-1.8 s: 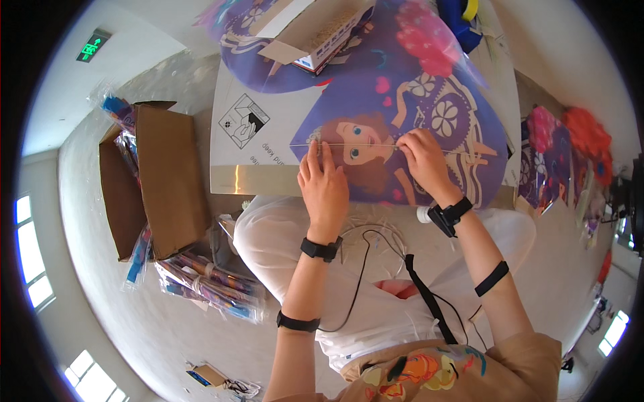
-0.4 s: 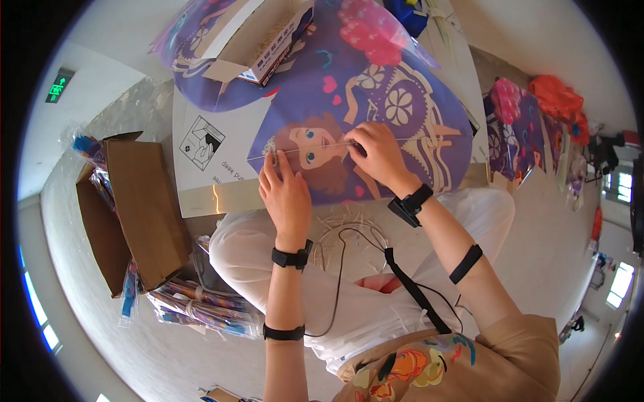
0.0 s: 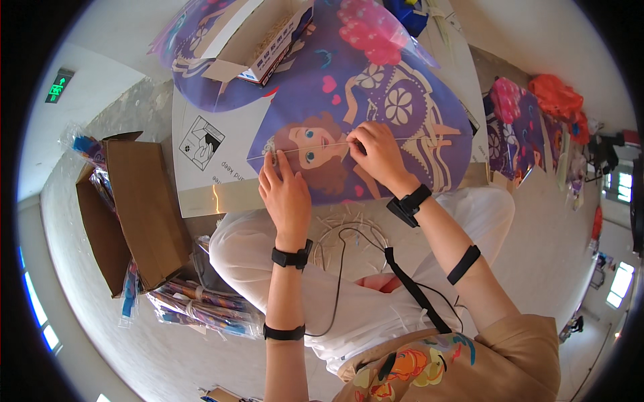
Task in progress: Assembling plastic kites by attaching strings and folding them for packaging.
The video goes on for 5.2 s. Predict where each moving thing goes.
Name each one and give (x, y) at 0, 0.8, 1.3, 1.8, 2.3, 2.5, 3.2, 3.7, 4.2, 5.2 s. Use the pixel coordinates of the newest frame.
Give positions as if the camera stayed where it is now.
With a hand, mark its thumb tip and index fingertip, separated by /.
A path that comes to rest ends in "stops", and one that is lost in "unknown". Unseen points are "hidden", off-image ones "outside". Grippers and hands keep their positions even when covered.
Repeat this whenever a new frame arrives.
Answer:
thin pale kite rod: (342, 142) (372, 139) (369, 140) (372, 140) (370, 140) (369, 140) (365, 139) (363, 139) stops
right hand: (354, 142)/(355, 140) (390, 141)/(389, 139) (390, 139)/(389, 138) (403, 141)/(400, 134) (399, 147)/(398, 137) (416, 142)/(415, 135) (444, 135)/(444, 129) stops

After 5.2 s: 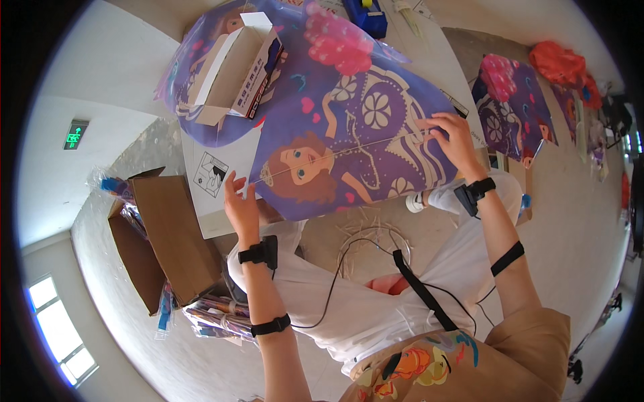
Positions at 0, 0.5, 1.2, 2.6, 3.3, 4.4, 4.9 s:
left hand: (253, 185)/(235, 171) (319, 168)/(318, 155) (331, 159)/(331, 152) (310, 202)/(296, 173) (278, 193)/(244, 179) (281, 191)/(247, 180) (283, 192)/(241, 181)
right hand: (435, 131)/(431, 121) (390, 147)/(388, 143) (368, 147)/(369, 145) (401, 152)/(398, 142) (407, 161)/(413, 147) (420, 149)/(418, 132) (422, 148)/(420, 131)

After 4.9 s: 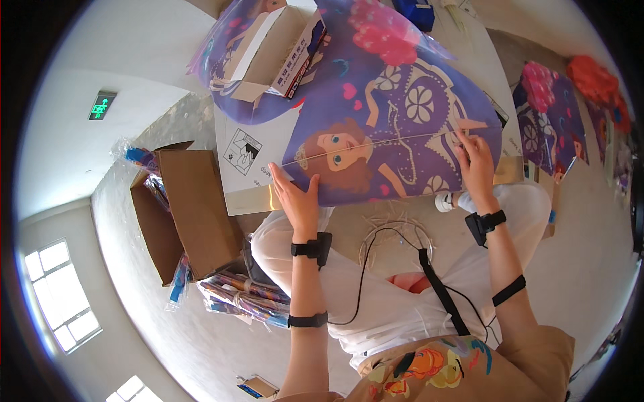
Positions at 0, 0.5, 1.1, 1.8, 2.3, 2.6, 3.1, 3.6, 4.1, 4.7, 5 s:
left hand: (315, 177)/(273, 161) (311, 178)/(270, 163) (311, 177)/(275, 164) (364, 151)/(365, 143) (368, 151)/(369, 144) (368, 148)/(368, 141) (366, 146)/(367, 141) (365, 151)/(367, 142) (368, 168)/(349, 141) (366, 168)/(348, 140) unknown
right hand: (460, 148)/(459, 131) (460, 149)/(459, 130) (460, 148)/(459, 131) (418, 147)/(418, 141) (397, 143)/(400, 140) stops

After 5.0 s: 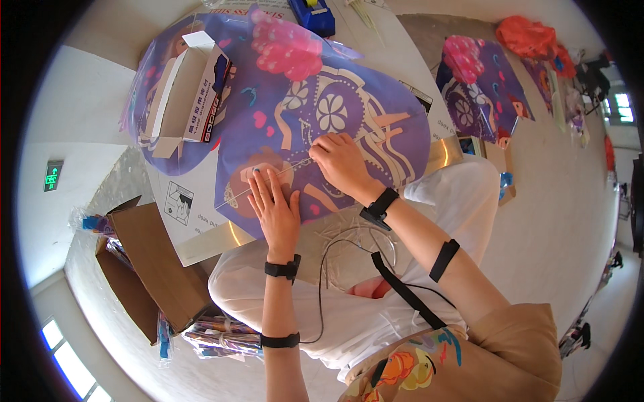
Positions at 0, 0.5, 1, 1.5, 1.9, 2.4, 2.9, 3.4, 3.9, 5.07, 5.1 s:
long strip of clear tape: hidden hidden hidden hidden hidden hidden (320, 11) (356, 100) (354, 104) (300, 210) (297, 202)
right hand: (318, 157)/(316, 154) (318, 161)/(314, 153) (351, 155)/(350, 135) (395, 138)/(403, 110) (383, 88)/(393, 65) (317, 6)/(323, 13) (322, 8)/(325, 19) (407, 214)/(406, 217) (401, 212)/(403, 214) (424, 164)/(422, 158) (421, 160)/(420, 155)

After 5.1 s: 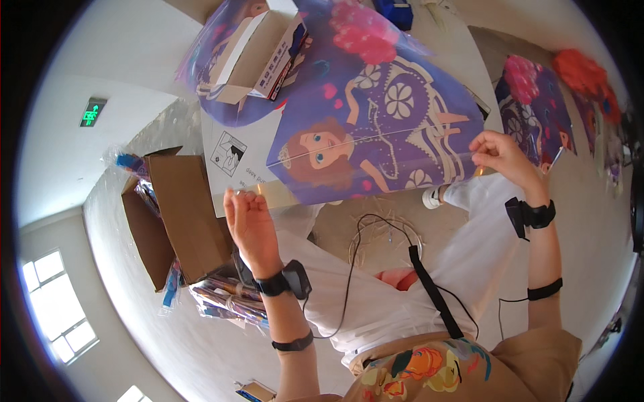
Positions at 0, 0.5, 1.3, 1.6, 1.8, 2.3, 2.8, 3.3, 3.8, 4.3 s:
long strip of clear tape: (357, 171) (365, 137) stops
left hand: (236, 200)/(231, 188) (258, 169)/(257, 169) (263, 172)/(264, 172) (269, 167)/(269, 167) stops
right hand: (474, 161)/(474, 156) (468, 127)/(467, 129) (453, 125)/(456, 124) (457, 124)/(464, 118) (455, 125)/(462, 119) stops

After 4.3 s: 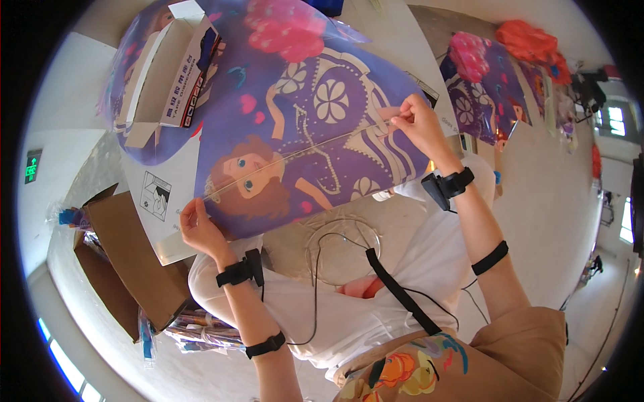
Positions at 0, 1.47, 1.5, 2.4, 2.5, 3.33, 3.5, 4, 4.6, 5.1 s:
long strip of clear tape: (299, 153) (298, 153) (298, 152) (299, 152) (304, 149) (302, 150) (301, 150) (300, 152) (291, 156) (284, 159)
left hand: (197, 199)/(197, 200) (202, 195)/(202, 199) (202, 195)/(202, 199) (202, 196)/(201, 200) (205, 193)/(204, 197) (206, 194)/(204, 198) (202, 197)/(201, 201) (208, 195)/(206, 198) (213, 205)/(193, 197) (208, 200)/(198, 191)
right hand: (394, 117)/(406, 111) (395, 116)/(406, 109) (395, 116)/(406, 108) (396, 115)/(411, 107) (405, 113)/(418, 109) (362, 125)/(354, 118) (416, 112)/(410, 106) (236, 199)/(226, 190) (240, 194)/(224, 187) (231, 191)/(214, 189)

